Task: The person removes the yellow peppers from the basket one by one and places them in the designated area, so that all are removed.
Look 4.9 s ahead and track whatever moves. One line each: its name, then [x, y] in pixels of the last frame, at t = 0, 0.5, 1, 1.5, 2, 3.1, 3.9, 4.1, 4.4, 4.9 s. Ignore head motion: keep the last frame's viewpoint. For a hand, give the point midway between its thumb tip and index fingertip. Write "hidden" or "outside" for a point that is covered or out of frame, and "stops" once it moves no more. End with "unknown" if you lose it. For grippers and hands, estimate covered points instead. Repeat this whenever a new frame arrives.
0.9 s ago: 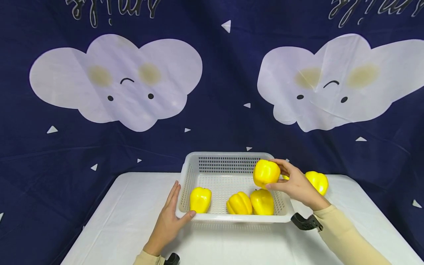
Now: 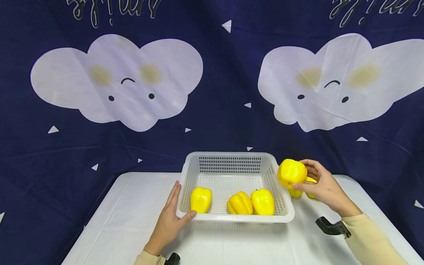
yellow bell pepper: [292, 174] [305, 174] [315, 174] [325, 175] [333, 177] [346, 181] [345, 185] [345, 187] stops
right hand: [297, 173] [311, 173] [322, 173] [332, 174] [340, 175] [352, 178] [351, 183] [352, 184] stops

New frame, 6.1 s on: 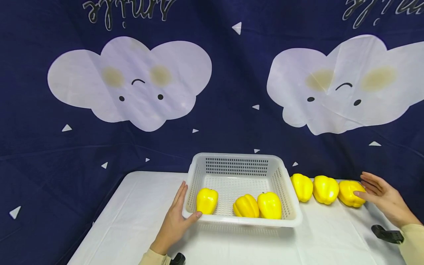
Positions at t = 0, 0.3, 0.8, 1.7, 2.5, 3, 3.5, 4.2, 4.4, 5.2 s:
right hand: [360, 180] [353, 177] [330, 174] [298, 183] [274, 194] [267, 201] [268, 205] [268, 207] [267, 206] [269, 199]

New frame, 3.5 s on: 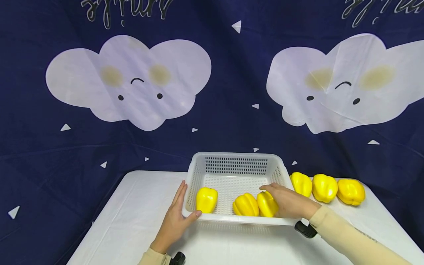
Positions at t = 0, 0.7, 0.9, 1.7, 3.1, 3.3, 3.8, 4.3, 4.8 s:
yellow bell pepper: [268, 204] [268, 205] [267, 204] [267, 199] [276, 192] [281, 191] [293, 195] [307, 199] [316, 201]
right hand: [268, 204] [267, 205] [267, 205] [268, 198] [281, 191] [287, 190] [299, 194] [315, 199] [325, 201]

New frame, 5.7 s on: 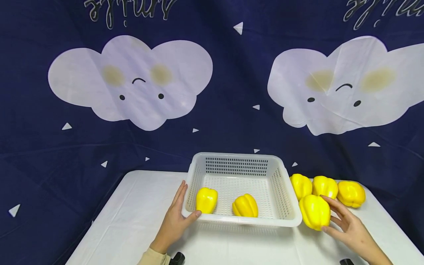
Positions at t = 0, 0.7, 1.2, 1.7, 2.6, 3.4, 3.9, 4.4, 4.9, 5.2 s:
yellow bell pepper: [315, 212] [309, 215] [308, 216] [307, 216] [305, 217] [303, 223] stops
right hand: [322, 211] [316, 215] [315, 215] [312, 214] [308, 216] [315, 199] [297, 182] [276, 171] [256, 175] [249, 185]

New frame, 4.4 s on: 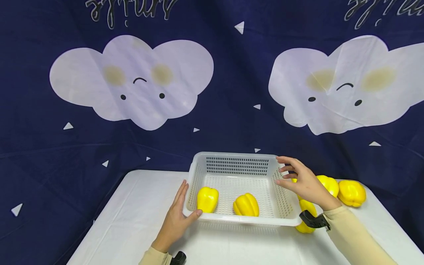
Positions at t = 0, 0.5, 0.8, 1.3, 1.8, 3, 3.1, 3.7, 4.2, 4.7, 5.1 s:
yellow bell pepper: [246, 205] [246, 205] [246, 205] [246, 205] [245, 205] [243, 203] [243, 202] [243, 190] [254, 185] [264, 187] [274, 190]
right hand: [277, 170] [256, 175] [250, 184] [245, 201] [247, 208] [245, 207] [245, 205] [245, 192] [255, 185] [266, 189] [276, 191]

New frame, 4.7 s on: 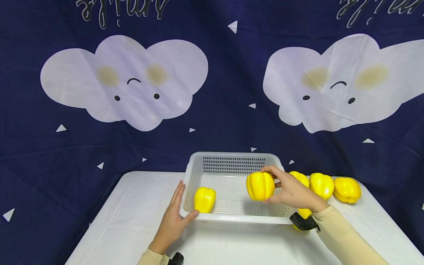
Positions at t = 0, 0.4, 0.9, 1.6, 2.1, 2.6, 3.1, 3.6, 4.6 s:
yellow bell pepper: [260, 186] [270, 189] [286, 191] [303, 195] [316, 198] [323, 201] [330, 205] [333, 209] [334, 215]
right hand: [262, 188] [273, 189] [288, 191] [307, 194] [319, 197] [327, 201] [334, 205] [337, 209] [338, 214]

